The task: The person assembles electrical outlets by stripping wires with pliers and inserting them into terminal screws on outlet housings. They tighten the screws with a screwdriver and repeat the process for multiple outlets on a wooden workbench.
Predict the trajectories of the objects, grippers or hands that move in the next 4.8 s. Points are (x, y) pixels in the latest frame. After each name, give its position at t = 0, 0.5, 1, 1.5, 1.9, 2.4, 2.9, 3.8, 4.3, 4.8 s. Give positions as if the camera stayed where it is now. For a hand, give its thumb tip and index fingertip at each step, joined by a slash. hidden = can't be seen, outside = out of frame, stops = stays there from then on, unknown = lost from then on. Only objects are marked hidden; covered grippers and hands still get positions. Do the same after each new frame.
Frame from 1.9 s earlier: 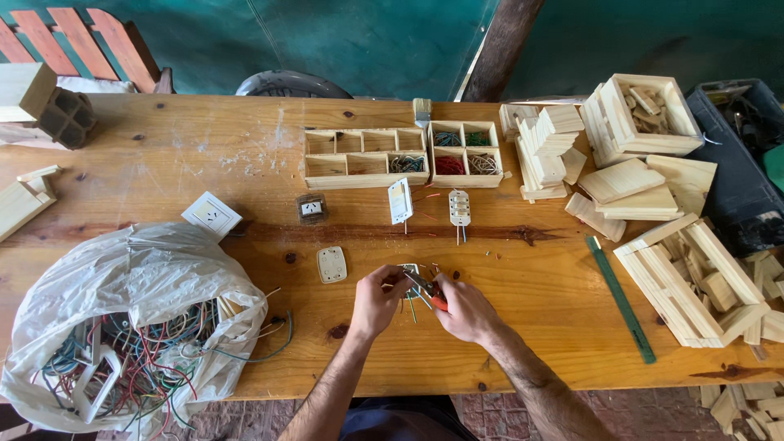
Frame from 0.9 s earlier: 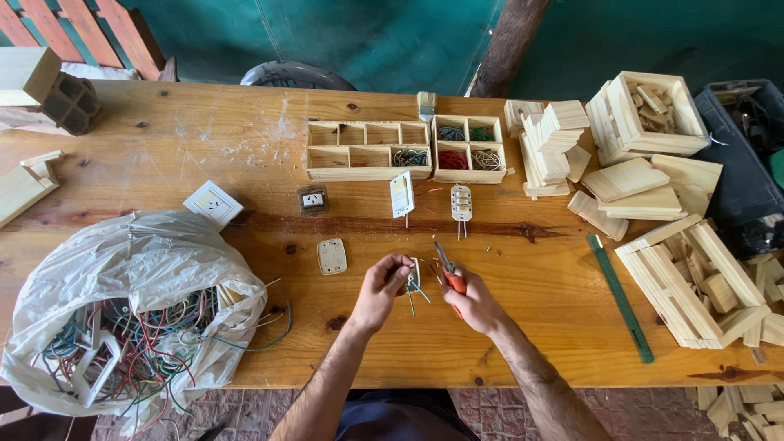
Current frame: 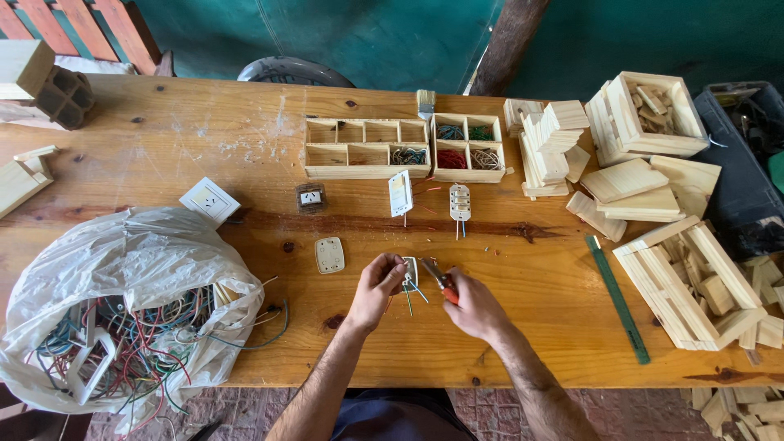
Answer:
orange-handled pliers: (445, 284) (471, 280) (475, 281) (485, 273) stops
red-handled screwdriver: (449, 302) (449, 302) (449, 302) (444, 289) (439, 277) (427, 272) (428, 272) (420, 269) hidden hidden
short white wire piece: (407, 262) (374, 262) (374, 265) hidden hidden hidden hidden hidden (407, 268) (404, 270)
left hand: (403, 265)/(405, 266) (379, 265)/(384, 264) (376, 268)/(382, 267) (389, 271)/(383, 263) (403, 277)/(396, 275) (406, 275)/(400, 269) stops
right hand: (446, 303)/(447, 295) (475, 296)/(483, 276) (470, 287)/(486, 266) (444, 303)/(455, 297) (441, 279)/(447, 284) (429, 275)/(438, 276) (430, 277)/(439, 279) (436, 273)/(433, 270) (426, 270)/(420, 271) (424, 279)/(429, 263)

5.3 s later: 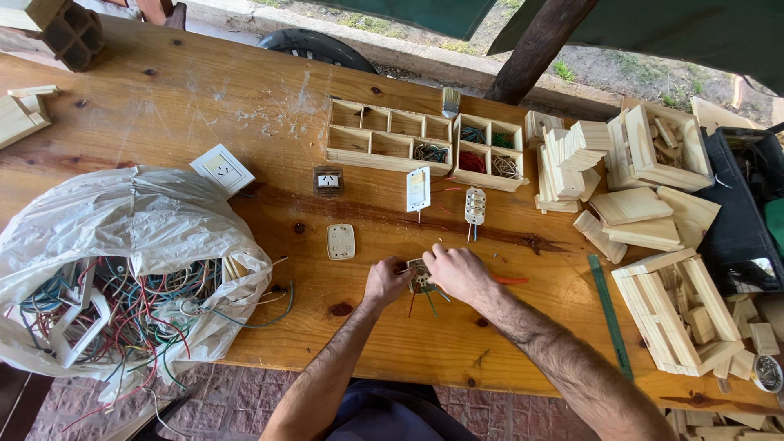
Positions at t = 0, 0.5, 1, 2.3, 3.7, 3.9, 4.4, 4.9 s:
red-handled screwdriver: hidden hidden (434, 263) (472, 308) (472, 308) (472, 308) (472, 308) hidden
outlet housing with red, green and blue wires: (421, 276) (422, 275) (420, 275) (437, 288) (455, 302) (455, 304) (444, 300) (443, 301)
left hand: (416, 269)/(409, 264) (416, 269)/(408, 263) (416, 270)/(408, 264) (435, 264)/(422, 288) (436, 277)/(433, 303) (439, 275)/(427, 305) (433, 274)/(423, 290) (434, 273)/(422, 292)
right hand: (431, 279)/(433, 262) (433, 264)/(437, 259) (448, 263)/(443, 261) (478, 274)/(458, 254) (484, 286)/(459, 279) (483, 286)/(462, 282) (471, 280)/(472, 274) (454, 286)/(449, 279)

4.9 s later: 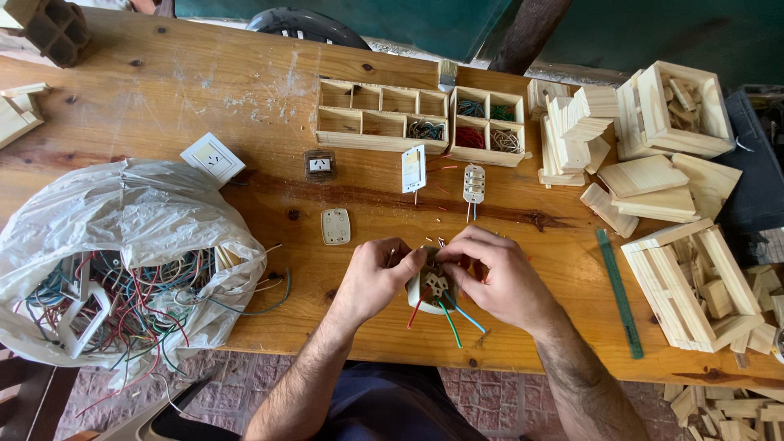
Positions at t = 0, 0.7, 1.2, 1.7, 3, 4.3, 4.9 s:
outlet housing with red, green and blue wires: (432, 282) (432, 279) (430, 276) (430, 271) (407, 260) stops
left hand: (423, 254)/(412, 273) (423, 246)/(410, 272) (421, 240)/(406, 268) (421, 235)/(404, 268) (372, 238)/(377, 235) (405, 256)/(407, 259) (412, 259)/(415, 239)
right hand: (444, 266)/(438, 259) (438, 259)/(435, 254) (437, 256)/(437, 253) (448, 244)/(441, 248) (420, 257)/(421, 249) (414, 255)/(413, 256) (420, 254)/(419, 254)

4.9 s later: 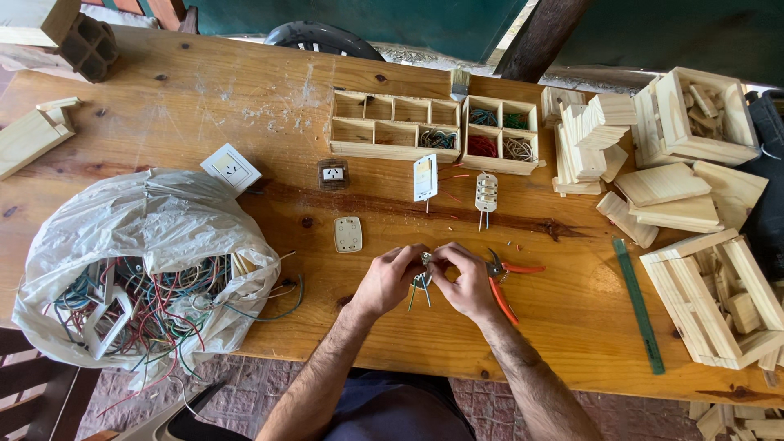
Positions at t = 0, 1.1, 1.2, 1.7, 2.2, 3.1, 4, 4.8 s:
short white wire piece: (426, 257) (419, 272) (418, 271) (436, 278) (433, 281) (439, 290) (432, 281) (431, 284)
left hand: (422, 267)/(426, 247) (416, 259)/(417, 258) (415, 257)/(416, 258) (383, 262)/(410, 233) (406, 287)/(417, 253) (418, 295)/(418, 261) (420, 275)/(418, 269) (417, 271)/(416, 259)
right hand: (431, 262)/(430, 262) (430, 278)/(428, 275) (431, 279)/(428, 277) (443, 288)/(443, 285) (437, 286)/(438, 284) (436, 290)/(440, 291) (433, 288)/(434, 285) (434, 290)/(431, 284)

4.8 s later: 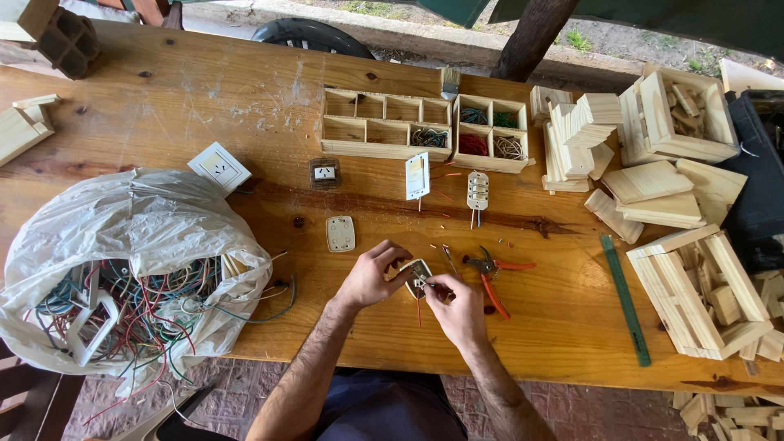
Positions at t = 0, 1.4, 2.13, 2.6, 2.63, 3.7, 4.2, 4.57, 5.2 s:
outlet housing with red, green and blue wires: (418, 278) (419, 277) (432, 266) (439, 263) (439, 263) (436, 262) (437, 260) (439, 262) (425, 268)
short white wire piece: (425, 282) (441, 265) (447, 257) (452, 253) (452, 253) (443, 259) (446, 263) (446, 263) (440, 267)
left hand: (411, 270)/(410, 258) (412, 309)/(400, 251) (431, 293)/(417, 242) (434, 288)/(424, 242) (434, 288)/(424, 242) (434, 290)/(424, 246) (435, 288)/(427, 243) (428, 288)/(429, 244) (419, 291)/(414, 257)
right hand: (428, 288)/(426, 282) (441, 266)/(441, 262) (448, 255)/(448, 252) (454, 252)/(452, 248) (454, 252)/(452, 249) (456, 258)/(452, 258) (473, 272)/(452, 268) (463, 270)/(449, 264) (472, 256)/(471, 251)

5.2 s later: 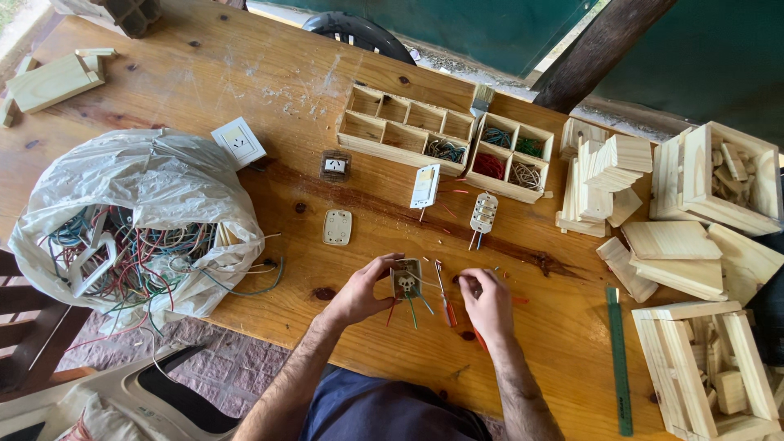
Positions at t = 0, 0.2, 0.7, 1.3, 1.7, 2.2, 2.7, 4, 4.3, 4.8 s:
red-handled screwdriver: (447, 303) (447, 303) (451, 270) (388, 245) (363, 240) (353, 237) (334, 236) (330, 238) (321, 239) (317, 239)
short white wire piece: (424, 282) (421, 281) (415, 283) stops
left hand: (398, 301)/(400, 265) (392, 302)/(394, 264) (384, 300)/(392, 257) stops
right hand: (462, 278)/(463, 272) (472, 289)/(474, 283) (466, 289)/(464, 289) (422, 284)/(429, 283) (421, 282)/(428, 280) (423, 280)/(429, 272) (415, 271)/(426, 270) (420, 276)/(422, 267) (411, 267)/(427, 270) (411, 268)/(422, 268)

